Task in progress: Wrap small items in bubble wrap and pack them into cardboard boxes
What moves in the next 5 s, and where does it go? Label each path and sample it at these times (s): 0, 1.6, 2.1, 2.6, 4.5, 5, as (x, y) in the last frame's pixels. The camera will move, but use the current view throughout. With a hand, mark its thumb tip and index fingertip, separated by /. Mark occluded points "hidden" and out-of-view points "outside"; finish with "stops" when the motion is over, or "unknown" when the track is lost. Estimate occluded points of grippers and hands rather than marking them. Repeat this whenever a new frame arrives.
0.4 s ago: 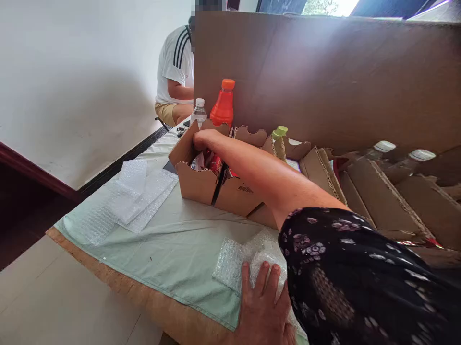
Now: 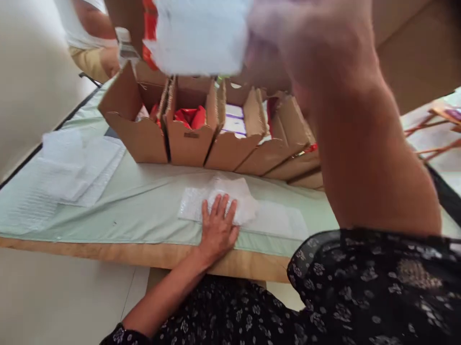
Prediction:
cardboard bin with white carton: hidden hidden hidden hidden (350, 216) (282, 185)
bunch of bubble wrap pieces: (227, 203) (174, 191) (118, 179) (68, 168) (78, 177) (78, 177)
white bubble wrap pouch: hidden (262, 162) (50, 85) hidden hidden hidden
left hand: (233, 225)/(236, 202) (154, 220)/(153, 201) unknown

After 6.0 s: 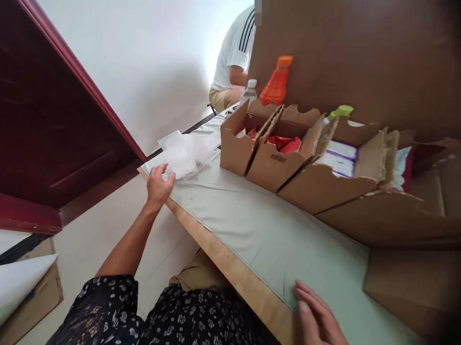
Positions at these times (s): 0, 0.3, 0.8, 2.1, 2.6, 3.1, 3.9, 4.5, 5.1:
long bubble wrap strip: hidden hidden hidden hidden hidden (196, 150) (286, 249) (291, 256) (284, 258)
bunch of bubble wrap pieces: (180, 158) (182, 158) (181, 159) (181, 159) (189, 156) (178, 155) (191, 165) stops
left hand: (173, 174)/(169, 164) (166, 149)/(159, 144) (164, 149)/(164, 148) (172, 166)/(170, 164) (200, 161)/(192, 148) (170, 152)/(172, 148) (204, 159)/(196, 144) (251, 236)/(257, 223) (237, 240)/(244, 230)
right hand: (284, 291)/(280, 281) (236, 234)/(229, 228) (208, 168)/(203, 155) (200, 118)/(200, 122) (202, 151)/(206, 144) (198, 125)/(198, 125) (363, 315)/(374, 328) (332, 309)/(327, 285) (356, 341)/(340, 320)

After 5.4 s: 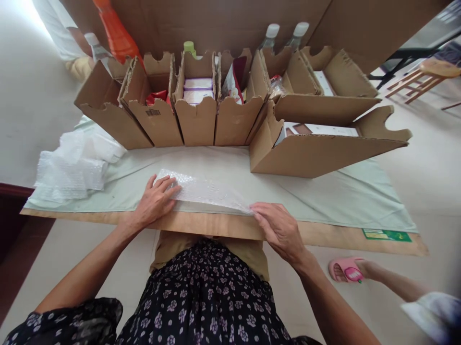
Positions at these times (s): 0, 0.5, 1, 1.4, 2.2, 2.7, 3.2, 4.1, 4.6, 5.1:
long bubble wrap strip: (205, 194) (214, 199) (212, 196) (213, 191) (210, 183) (213, 187) (211, 194) (205, 208) (256, 223) (303, 122)
left hand: (171, 196)/(179, 190) (188, 179)/(204, 167) (193, 218)/(197, 212) (193, 208)/(193, 192) (196, 204)/(198, 197) (199, 201)/(201, 196) (202, 206)/(205, 200) (205, 205)/(191, 184) (237, 226)/(229, 182) (227, 202)/(234, 194)
right hand: (256, 213)/(249, 213) (204, 258)/(208, 260) (216, 228)/(218, 199) (222, 211)/(221, 199) (216, 216)/(211, 209) (222, 208)/(220, 198) (221, 209)/(216, 200) (214, 217)/(212, 205) (274, 215)/(272, 212) (314, 110)/(325, 110)

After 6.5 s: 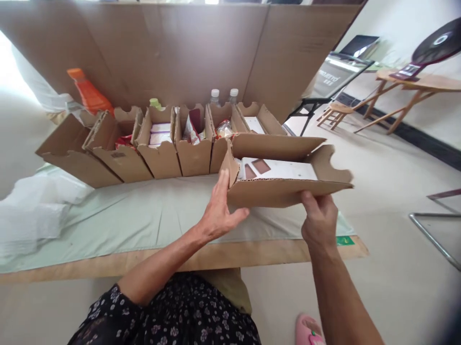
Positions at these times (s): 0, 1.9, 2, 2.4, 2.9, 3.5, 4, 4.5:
cardboard bin with white carton: (281, 175) (308, 197) (308, 197) (304, 159) (290, 140) (285, 135) stops
cardboard bin with white carton: (258, 123) (258, 123) (258, 123) (258, 123) (258, 123) (265, 165) (254, 209) (241, 211)
right hand: (291, 187)/(293, 178) (340, 233)/(337, 205) (298, 238)/(307, 216) (297, 185)/(300, 178) (295, 161)/(298, 157) (276, 193)/(271, 189) (287, 313)/(277, 291) unknown

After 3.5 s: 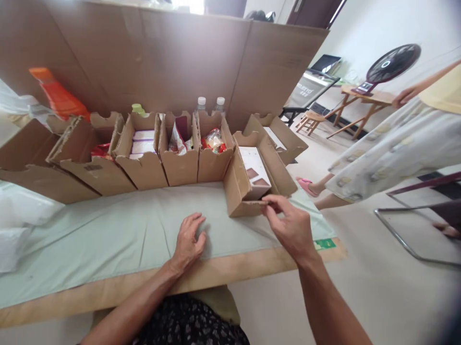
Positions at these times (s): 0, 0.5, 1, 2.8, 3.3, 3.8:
cardboard bin with white carton: (256, 175) (247, 234) (233, 236) hidden hidden (200, 181)
clear bubble wrap sheet: hidden hidden hidden hidden outside (68, 251)
left hand: (200, 233)/(206, 221) (205, 261)/(210, 239) (197, 277)/(181, 245) (12, 227)/outside outside outside/(32, 247)
right hand: (267, 204)/(262, 200) outside/(276, 331) unknown

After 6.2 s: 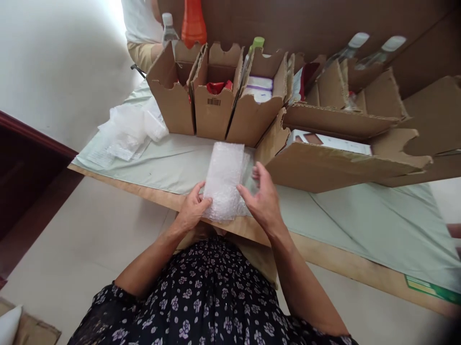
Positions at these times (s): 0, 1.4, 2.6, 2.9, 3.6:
small bubble wrap sheet: (224, 180) (225, 186) (226, 176) (236, 197) (390, 109)
left hand: (214, 198)/(207, 181) (209, 191)/(212, 179) (229, 187)/(227, 172) (240, 202)/(238, 186) (298, 172)/(306, 131)
right hand: (236, 188)/(249, 164) (234, 200)/(231, 193) (231, 189)/(226, 181) (247, 212)/(254, 182) (386, 121)/(411, 90)

